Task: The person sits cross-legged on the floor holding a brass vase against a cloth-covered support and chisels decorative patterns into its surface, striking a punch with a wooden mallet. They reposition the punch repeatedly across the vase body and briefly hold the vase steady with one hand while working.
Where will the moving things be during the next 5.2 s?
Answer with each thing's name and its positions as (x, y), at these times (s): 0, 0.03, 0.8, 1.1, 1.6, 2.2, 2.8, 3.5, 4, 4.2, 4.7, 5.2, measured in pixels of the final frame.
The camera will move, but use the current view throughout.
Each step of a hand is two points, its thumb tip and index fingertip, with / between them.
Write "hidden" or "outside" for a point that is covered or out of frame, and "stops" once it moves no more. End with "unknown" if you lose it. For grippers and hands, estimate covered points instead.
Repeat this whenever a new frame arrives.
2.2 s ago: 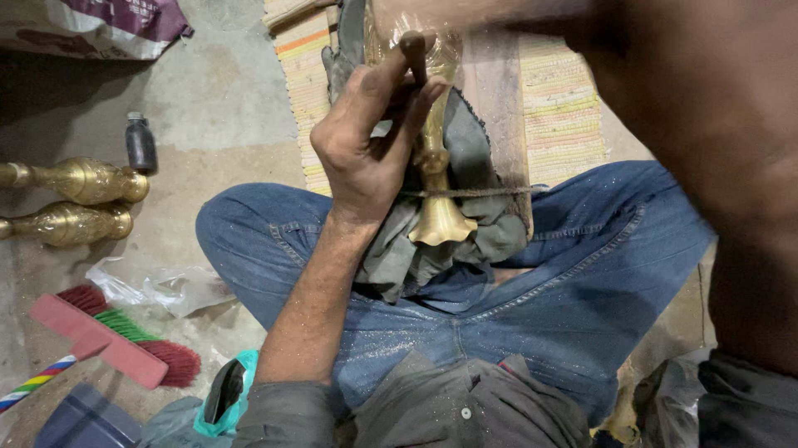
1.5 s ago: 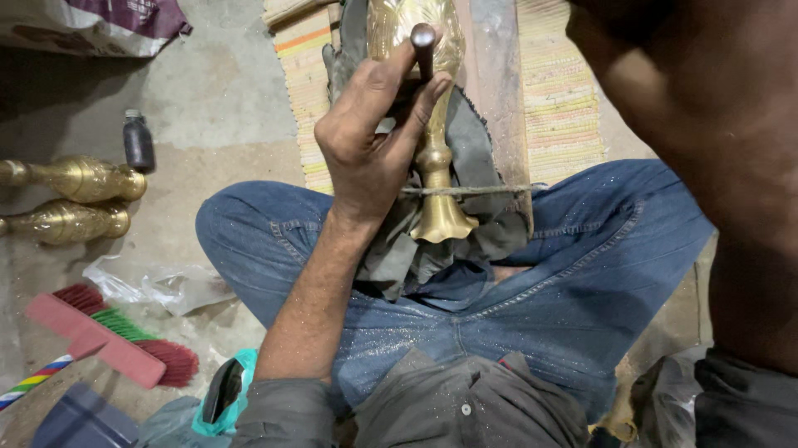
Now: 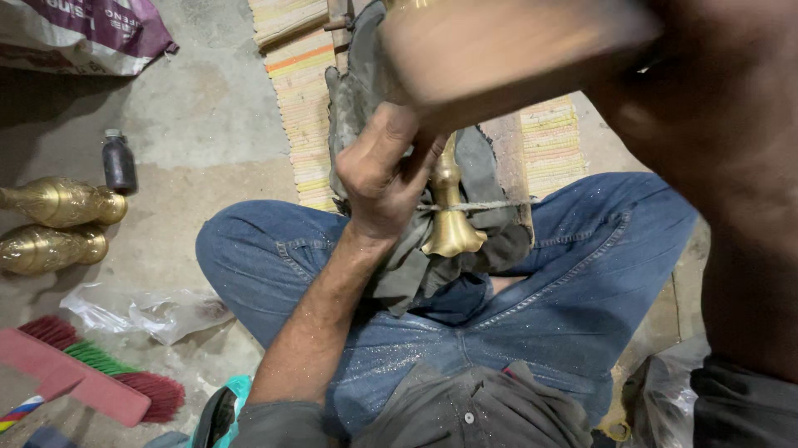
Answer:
wooden block mallet: (524, 56) (567, 38) (491, 55) (496, 56) (504, 53) (627, 46) (503, 59) (522, 46) (622, 53) (626, 51) (590, 50) (522, 64)
left hand: (446, 126)/(432, 105) (448, 128)/(432, 103) (452, 126)/(434, 89) (452, 123)/(437, 86) (452, 124)/(437, 80) (449, 122)/(428, 78) (451, 119)/(440, 85) (454, 123)/(438, 79) (456, 126)/(443, 85) (453, 127)/(441, 82) (456, 127)/(441, 83) (454, 129)/(445, 95)
right hand: (579, 33)/(588, 19) (576, 34)/(585, 20) (589, 61)/(583, 26) (585, 46)/(581, 36) (581, 69)/(586, 70) (599, 63)/(604, 62) (582, 70)/(584, 60) (575, 66)/(571, 51) (584, 76)/(598, 88) (585, 61)/(581, 52) (579, 68)/(588, 65) (591, 70)/(596, 56)

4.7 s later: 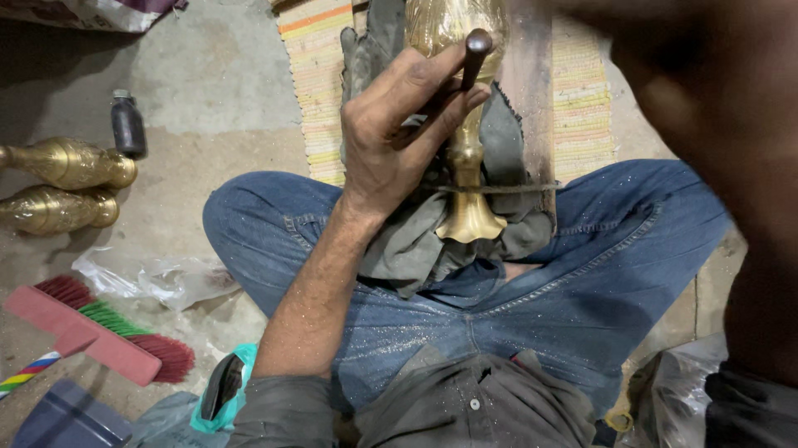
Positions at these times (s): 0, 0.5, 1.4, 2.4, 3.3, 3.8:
dark steel punch: (473, 66) (469, 82) (346, 21) (452, 67) (456, 66) (460, 67)
wooden block mallet: (636, 19) (556, 33) (562, 61) (524, 14) (598, 31) (604, 36)
engraved brass vase: (465, 115) (465, 115) (463, 86) (441, 126) stops
left hand: (479, 101)/(466, 51) (477, 103)/(469, 65) (363, 37)/outside (441, 103)/(445, 58) (446, 104)/(453, 49) (456, 106)/(459, 47)
right hand: (620, 40)/(631, 37) (634, 42)/(641, 26) (487, 35)/(505, 1) (587, 37)/(593, 8) (578, 38)/(581, 20) (592, 55)/(600, 41)

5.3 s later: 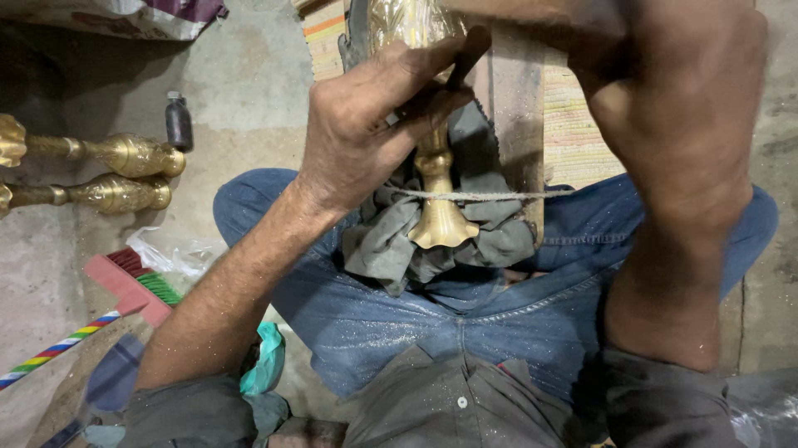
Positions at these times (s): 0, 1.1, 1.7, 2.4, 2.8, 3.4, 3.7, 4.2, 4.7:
wooden block mallet: (542, 12) (631, 31) (646, 24) (567, 32) (544, 36) (680, 19) (690, 24) (556, 32) (662, 26)
left hand: (458, 107)/(459, 54) (462, 106)/(464, 45) (460, 103)/(460, 50) (468, 98)/(468, 45) (462, 106)/(459, 76) (465, 100)/(458, 49) (465, 101)/(462, 49) (458, 103)/(461, 56) (465, 99)/(459, 45)
right hand: (606, 53)/(614, 47) (615, 48)/(624, 49) (628, 53)/(639, 57) (627, 64)/(640, 57) (633, 57)/(639, 28) (632, 61)/(656, 20) (632, 65)/(653, 41) (640, 74)/(664, 37) (650, 76)/(673, 19)

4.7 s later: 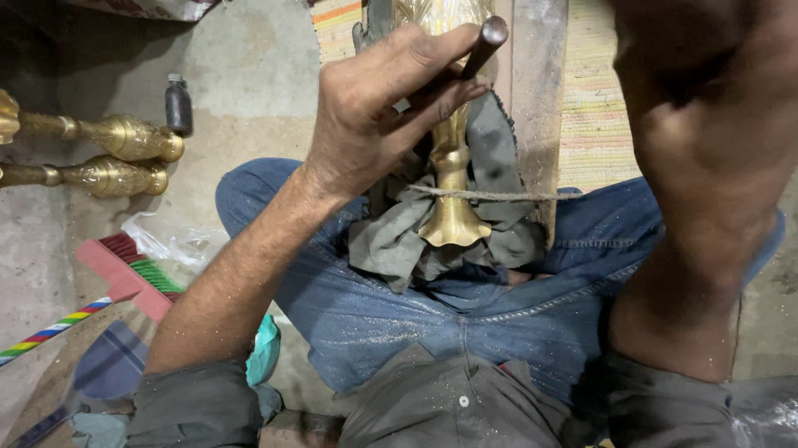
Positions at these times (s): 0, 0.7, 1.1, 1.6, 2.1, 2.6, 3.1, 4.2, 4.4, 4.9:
dark steel punch: (479, 57) (476, 71) (485, 59) (485, 62) (486, 66) (436, 17) (504, 36) (509, 44) stops
wooden block mallet: (680, 31) (576, 34) (724, 31) (677, 30) (589, 34) (678, 23) (625, 57) (784, 34) (688, 22) (686, 23)
left hand: (478, 96)/(476, 40) (482, 100)/(480, 66) (483, 97)/(488, 48) (480, 97)/(482, 49) (483, 98)/(487, 53) (461, 59)/(449, 10) (504, 76)/(500, 15) (515, 80)/(513, 21) (511, 78)/(508, 14) (509, 79)/(503, 10)
right hand: (664, 82)/(693, 25) (664, 44)/(665, 41) (653, 56)/(652, 45) (665, 71)/(701, 30) (660, 76)/(707, 22) (681, 54)/(703, 11) (648, 85)/(672, 63) (747, 43)/(751, 32) (736, 62)/(730, 35) (742, 63)/(765, 30)

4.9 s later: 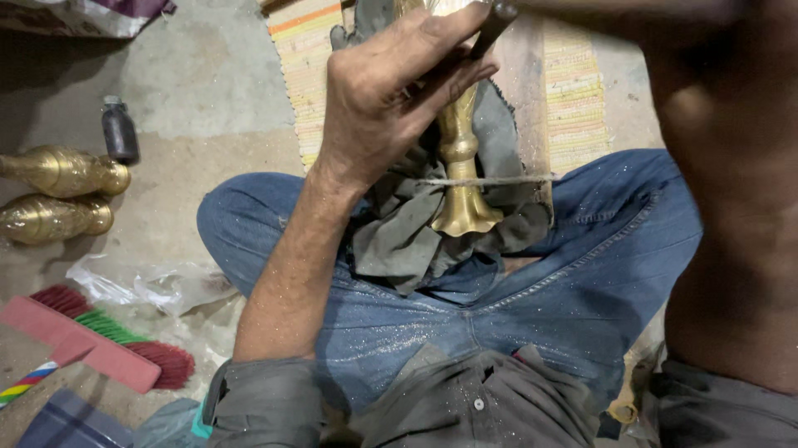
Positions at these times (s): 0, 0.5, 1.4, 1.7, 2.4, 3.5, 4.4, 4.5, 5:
dark steel punch: (486, 37) (488, 34) (480, 47) (482, 45) (478, 48) (475, 57) (469, 71) (466, 80) (446, 75)
wooden block mallet: (630, 17) (713, 18) (596, 28) (614, 26) (597, 24) (594, 38) (529, 4) (517, 7) (522, 21)
left hand: (486, 75)/(481, 9) (487, 75)/(483, 16) (485, 76)/(473, 11) (485, 78)/(481, 19) (483, 80)/(478, 27) (482, 85)/(481, 31) (459, 110)/(459, 74) (455, 115)/(454, 71) (443, 108)/(439, 57)
right hand: (679, 49)/(696, 20) (699, 39)/(701, 31) (688, 59)/(689, 54) (696, 56)/(699, 47) (694, 58)/(698, 41) (677, 69)/(693, 39) (602, 37)/outside (591, 39)/outside (601, 23)/(610, 3)

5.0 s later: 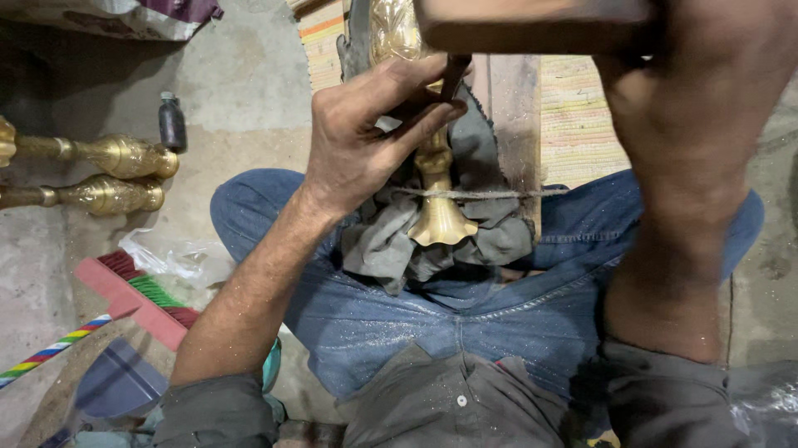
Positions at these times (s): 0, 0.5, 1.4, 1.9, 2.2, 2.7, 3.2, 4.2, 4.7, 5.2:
dark steel punch: (453, 81) (451, 82) (455, 83) (461, 75) (461, 75) (464, 75) (466, 79) (482, 79) (420, 36) (486, 56)
wooden block mallet: (536, 25) (527, 34) (530, 37) (559, 28) (661, 31) (580, 26) (554, 35) (688, 31) (719, 25) (621, 48)
left hand: (449, 113)/(445, 62) (451, 114)/(450, 69) (455, 115)/(447, 89) (459, 113)/(458, 61) (461, 116)/(460, 66) (464, 114)/(460, 70) (469, 113)/(466, 74) (478, 116)/(483, 68) (418, 63)/(421, 39) (492, 97)/(483, 42)
right hand: (625, 27)/(629, 6) (631, 54)/(633, 38) (630, 50)/(629, 20) (630, 44)/(632, 18) (628, 51)/(635, 21) (631, 62)/(645, 30) (652, 69)/(677, 33) (663, 65)/(691, 23) (682, 58)/(706, 21) (645, 67)/(658, 30)

